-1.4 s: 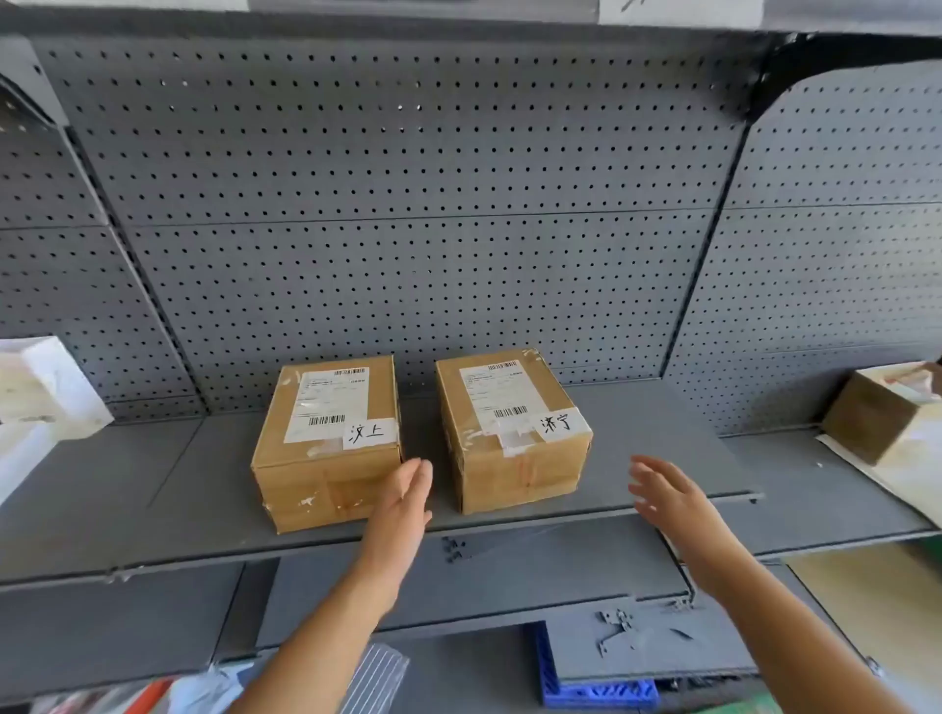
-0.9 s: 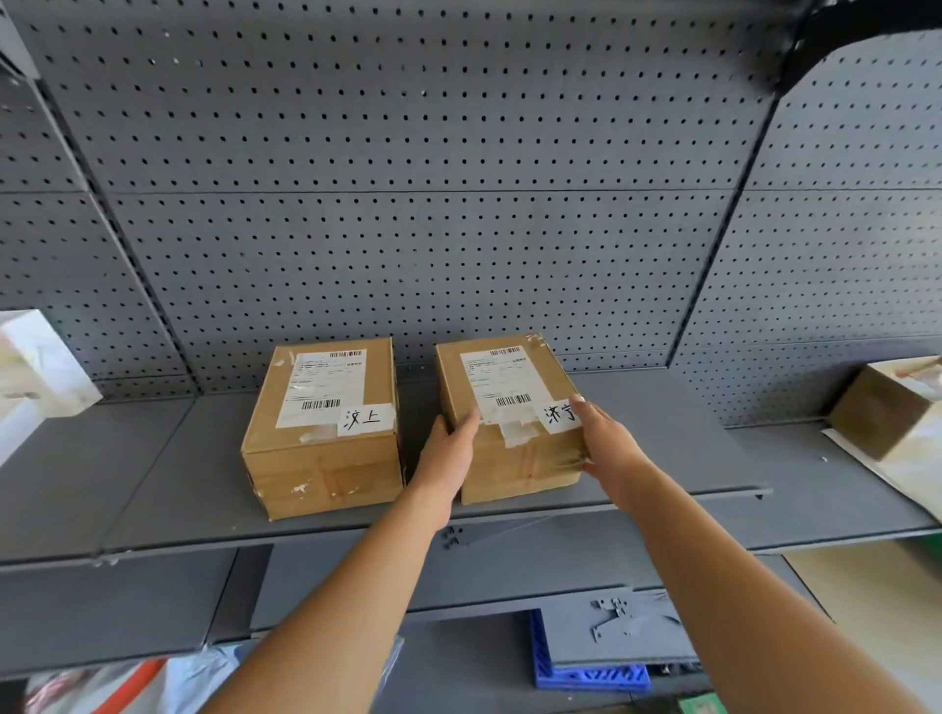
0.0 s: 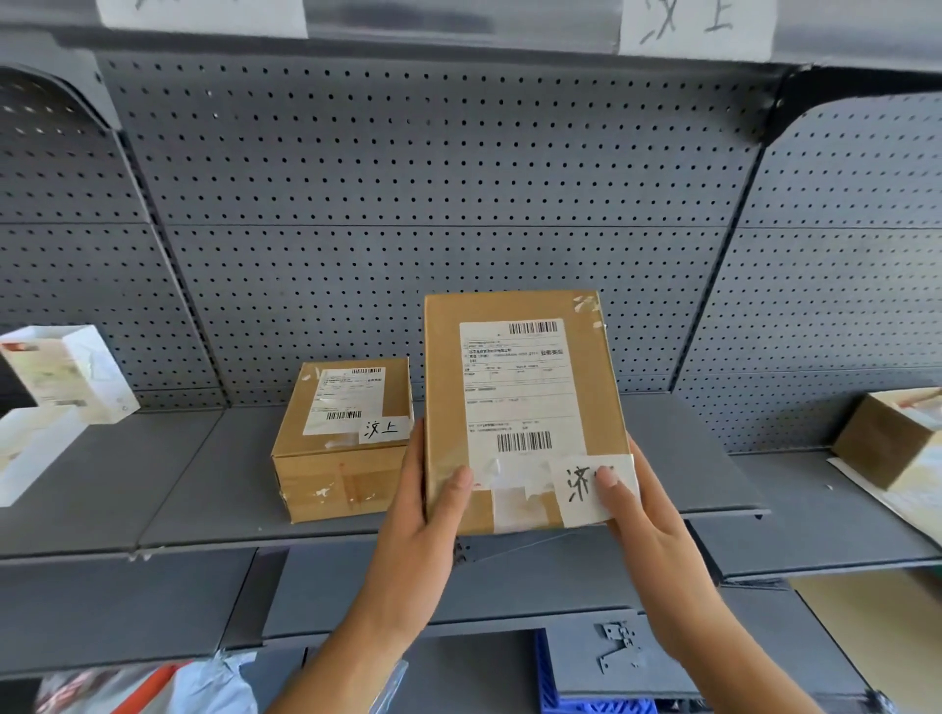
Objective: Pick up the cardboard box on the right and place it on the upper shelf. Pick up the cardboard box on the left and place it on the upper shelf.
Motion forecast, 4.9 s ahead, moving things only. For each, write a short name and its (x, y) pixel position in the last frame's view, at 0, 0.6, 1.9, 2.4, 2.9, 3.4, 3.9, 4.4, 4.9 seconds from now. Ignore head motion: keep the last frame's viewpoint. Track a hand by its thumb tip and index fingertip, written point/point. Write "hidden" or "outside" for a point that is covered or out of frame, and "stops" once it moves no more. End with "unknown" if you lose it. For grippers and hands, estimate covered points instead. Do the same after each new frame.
cardboard box labeled 济宁: (524, 412) (508, 406) hidden hidden hidden outside outside outside outside
left hand: (462, 468)/(440, 410) (425, 486)/(415, 407) unknown
right hand: (599, 462)/(593, 412) (638, 480)/(599, 418) unknown

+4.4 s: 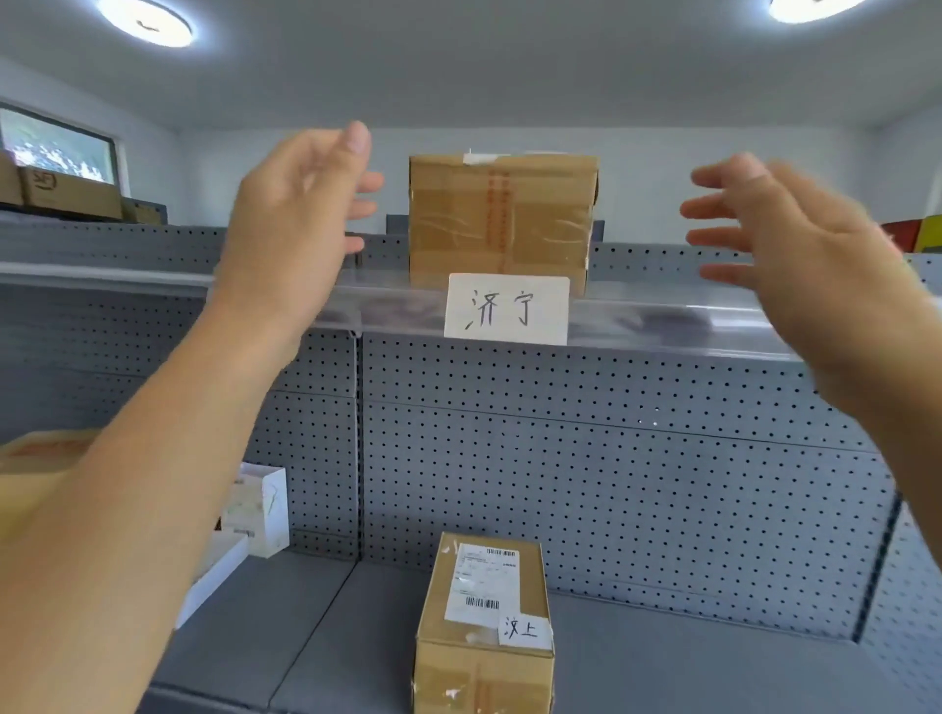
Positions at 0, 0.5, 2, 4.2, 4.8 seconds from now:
cardboard box labeled 汶上: (486, 629) (486, 629) (524, 596) outside (889, 147)
left hand: (352, 122)/(378, 150) (381, 593)/(403, 596) (471, 586)/(472, 558) outside (769, 47)/(787, 118)
right hand: (740, 153)/(676, 176) (726, 662)/(670, 610) (599, 593)/(572, 579) outside outside

